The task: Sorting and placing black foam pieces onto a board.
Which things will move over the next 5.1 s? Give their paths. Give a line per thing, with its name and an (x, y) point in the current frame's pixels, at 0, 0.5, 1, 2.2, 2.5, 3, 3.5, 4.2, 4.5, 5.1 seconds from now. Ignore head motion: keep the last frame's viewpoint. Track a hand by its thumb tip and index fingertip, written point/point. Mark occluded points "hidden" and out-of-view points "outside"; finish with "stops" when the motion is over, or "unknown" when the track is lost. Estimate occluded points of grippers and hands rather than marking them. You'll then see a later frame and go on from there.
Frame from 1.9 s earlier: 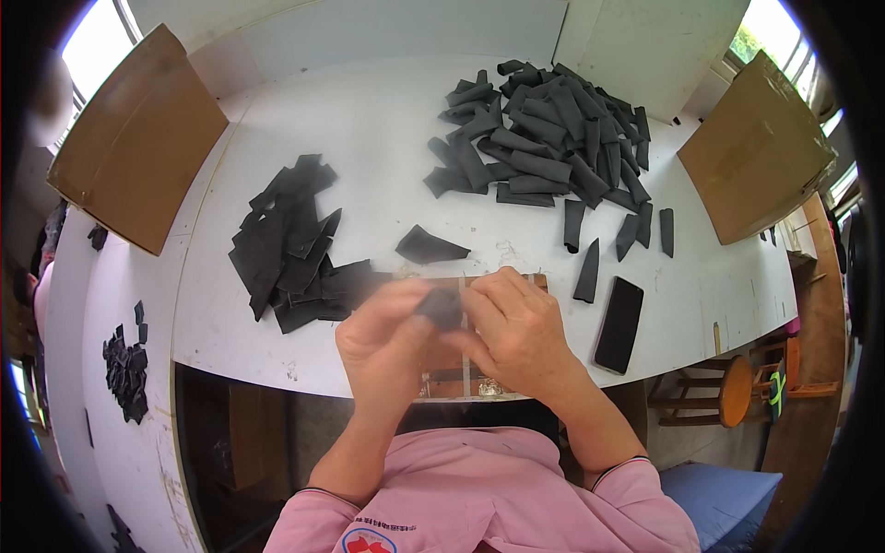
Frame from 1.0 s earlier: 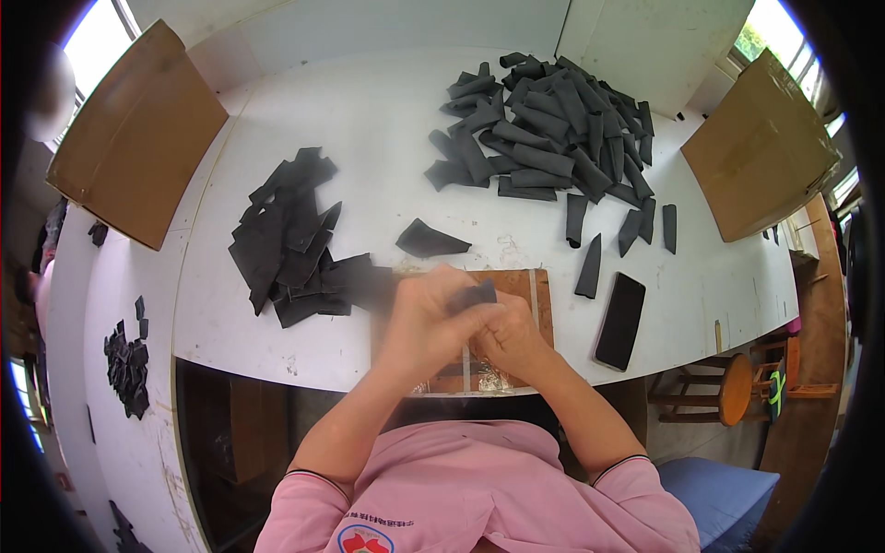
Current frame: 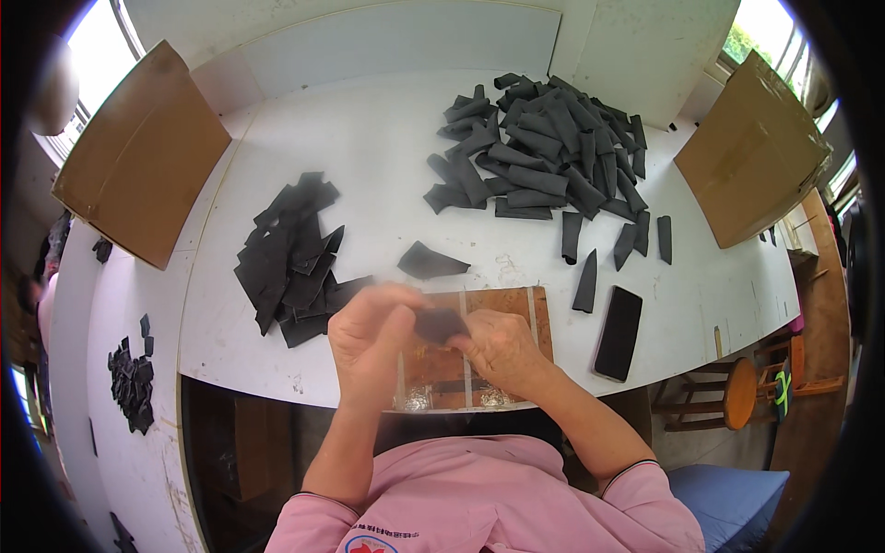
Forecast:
black tapered foam sleeve: (440, 325) (431, 286) (522, 165) stops
black tapered foam sleeve: (431, 263) (431, 263) (414, 278) (443, 385) (441, 393) (437, 391) (443, 384) (445, 373) (423, 370) (434, 368)
left hand: (400, 310)/(412, 307) (407, 272)/(406, 266) (387, 284)/(386, 284) (423, 396)/(422, 384) (424, 399)/(422, 395) (416, 393)/(417, 392) (420, 399)/(424, 399) (432, 396)/(432, 390) (433, 392)/(423, 371) (434, 387)/(426, 367)
right hand: (449, 341)/(465, 339) (457, 332)/(477, 323) (466, 381)/(462, 373) (427, 392)/(437, 385) (440, 403)/(443, 396) (447, 400)/(460, 391) (459, 406)/(459, 392) (446, 399)/(446, 386) (459, 384)/(457, 377) (454, 371)/(455, 383)

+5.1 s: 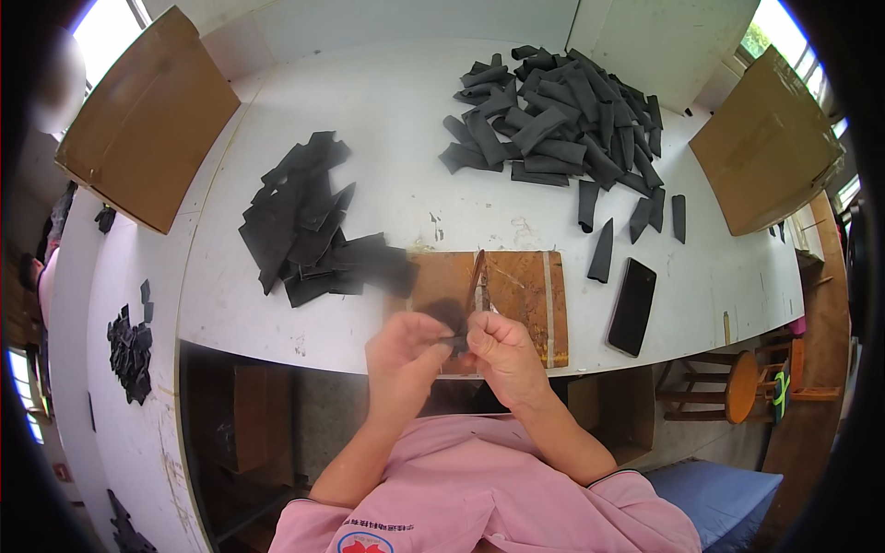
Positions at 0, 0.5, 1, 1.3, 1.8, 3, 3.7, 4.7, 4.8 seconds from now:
black tapered foam sleeve: (448, 324) (477, 345) (487, 322) (462, 257) (468, 277) (488, 267) (456, 276) hidden hidden
black tapered foam sleeve: hidden hidden hidden hidden hidden hidden hidden (365, 262) (399, 276)
left hand: (444, 348)/(437, 326) (468, 349)/(470, 330) (442, 310)/(493, 263) (435, 248)/(469, 221) (457, 277)/(453, 249) (499, 287)/(498, 273) (414, 248)/(434, 251) (369, 267)/(366, 263) (383, 293)/(375, 278)
right hand: (466, 332)/(467, 345) (488, 334)/(489, 335) (499, 265)/(497, 283) (481, 237)/(484, 264) (473, 258)/(471, 280) (474, 296)/(474, 288) (460, 305)/(481, 300) (464, 359)/(471, 344) (455, 363)/(469, 344)

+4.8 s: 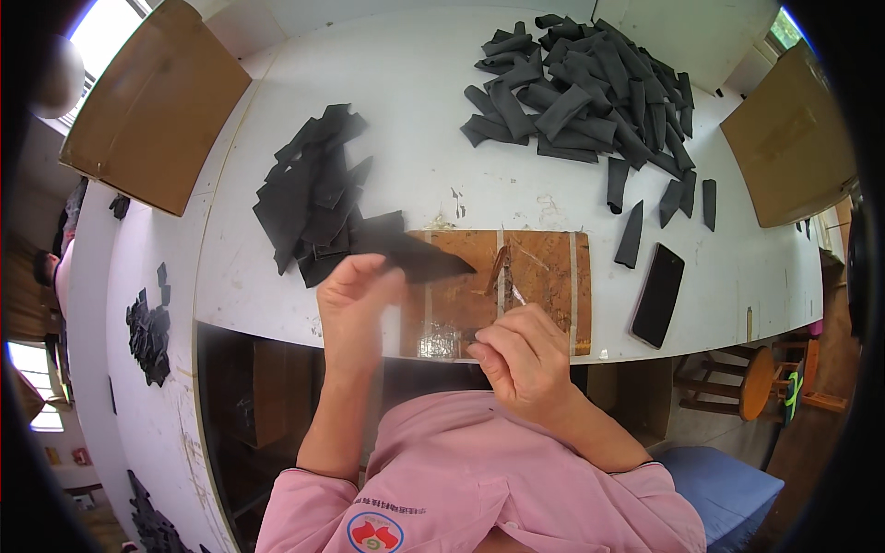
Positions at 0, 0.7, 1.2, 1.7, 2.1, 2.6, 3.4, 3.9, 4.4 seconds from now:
black tapered foam sleeve: (415, 259) (484, 366) (481, 353) (475, 300) (462, 316) (464, 322) (484, 311) (482, 241) (487, 259)
left hand: (397, 276)/(389, 261) (461, 360)/(460, 343) (456, 369)/(452, 364) (453, 339)/(449, 335) (443, 334)/(440, 332) (440, 326)/(440, 312) (472, 315)/(470, 303) (452, 228)/(483, 195) (463, 258)/(472, 235)
right hand: (472, 352)/(487, 333) (500, 364)/(502, 358) (505, 329)/(510, 317) (473, 344)/(481, 335) (469, 338)/(472, 334) (471, 332)/(465, 343) (489, 319)/(503, 317) (511, 218)/(515, 257) (494, 243)/(495, 269)

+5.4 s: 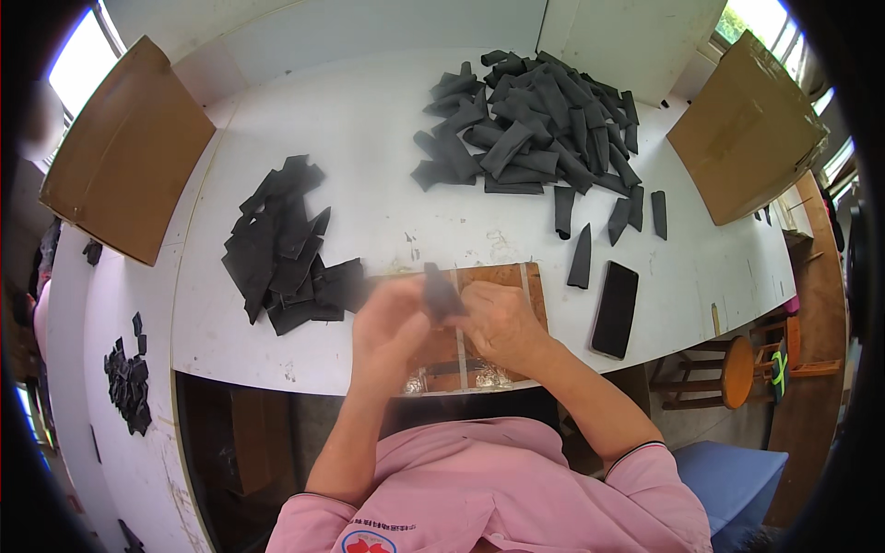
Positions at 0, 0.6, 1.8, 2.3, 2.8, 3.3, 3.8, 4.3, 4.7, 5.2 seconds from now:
black tapered foam sleeve: (441, 293) (450, 297) (426, 303) hidden hidden hidden hidden hidden hidden hidden
black tapered foam sleeve: (353, 292) hidden hidden (370, 296) (430, 348) (426, 355) (399, 346) (398, 349) (415, 368) (444, 399)
left hand: (428, 311)/(431, 302) (457, 306)/(454, 285) (390, 288)/(403, 288) (388, 315)/(374, 300) (404, 395)/(392, 373) (406, 395)/(406, 385) (396, 388)/(396, 385) (401, 375)/(395, 367) (400, 364)/(396, 351) (434, 428)/(424, 360)
right hand: (444, 329)/(467, 317) (445, 323)/(448, 308) (439, 328)/(460, 324) (481, 308)/(478, 311) (433, 352)/(419, 348) (428, 360)/(418, 362) (420, 393)/(429, 384) (435, 366)/(431, 361) (433, 361)/(430, 366) (459, 388)/(463, 388)

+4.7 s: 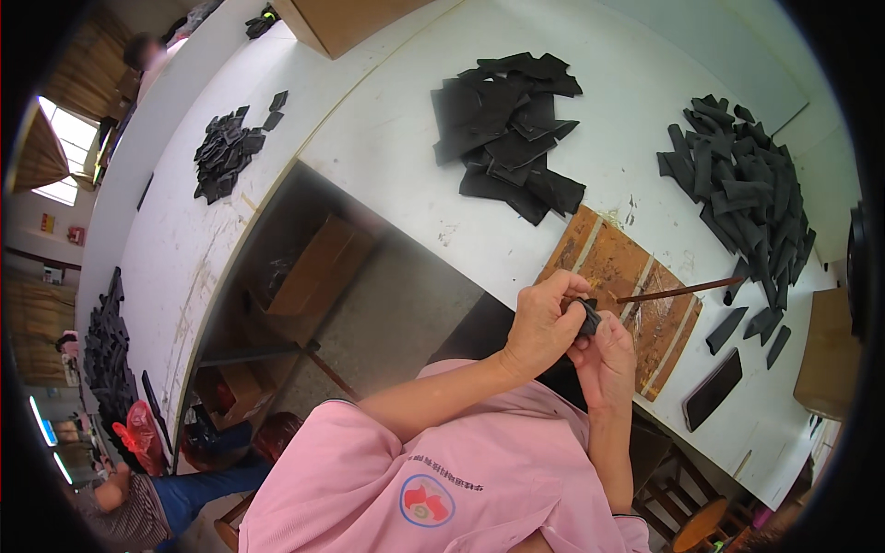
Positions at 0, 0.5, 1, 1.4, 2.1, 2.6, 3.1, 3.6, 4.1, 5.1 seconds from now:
black tapered foam sleeve: (585, 317) (629, 366) (651, 335) (714, 271) (664, 271) (689, 285) (674, 265) (675, 291) (680, 271) hidden
left hand: (575, 303)/(580, 289) (605, 386)/(629, 318) (641, 328)/(642, 315) (706, 242)/(733, 230) (659, 253)/(666, 234) (692, 279)/(700, 270) (693, 291)/(699, 272) (686, 308)/(694, 297) (693, 238)/(704, 245) (542, 138)/(545, 128)
right hand: (606, 321)/(596, 324) (650, 364)/(641, 366) (678, 333)/(676, 337) (727, 266)/(712, 292) (676, 265)/(663, 288) (695, 276)/(683, 285) (659, 294)/(665, 294) (646, 300)/(646, 294) (654, 299)/(666, 306) (697, 306)/(667, 313)

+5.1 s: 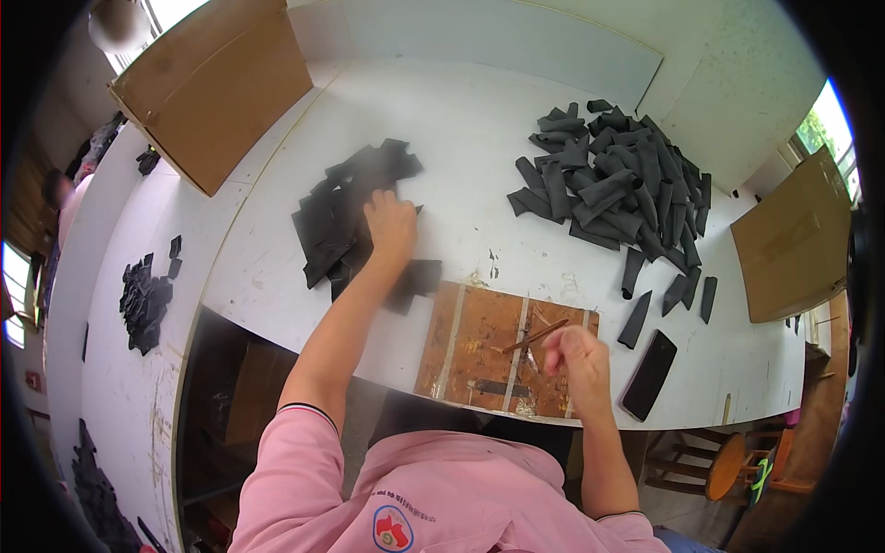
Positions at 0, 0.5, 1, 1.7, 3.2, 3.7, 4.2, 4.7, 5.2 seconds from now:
black tapered foam sleeve: (396, 225) (480, 307) (511, 374) (514, 387) (495, 374) (477, 365) (487, 371) (497, 395) (526, 383)
left hand: (401, 224)/(401, 213) (442, 302)/(447, 296) (452, 353)/(463, 349) (485, 377)/(487, 372) (483, 390)/(481, 387) (477, 383)/(478, 376) (472, 390)/(475, 365) (483, 407)/(492, 379) (505, 375)/(505, 367)
right hand: (575, 331)/(552, 345) (491, 373)/(492, 366) (501, 388)/(507, 383) (513, 395)/(522, 386) (488, 420)/(502, 389) (488, 384)/(494, 372) (489, 379)/(486, 380) (499, 382)/(500, 392) (523, 383)/(528, 385)

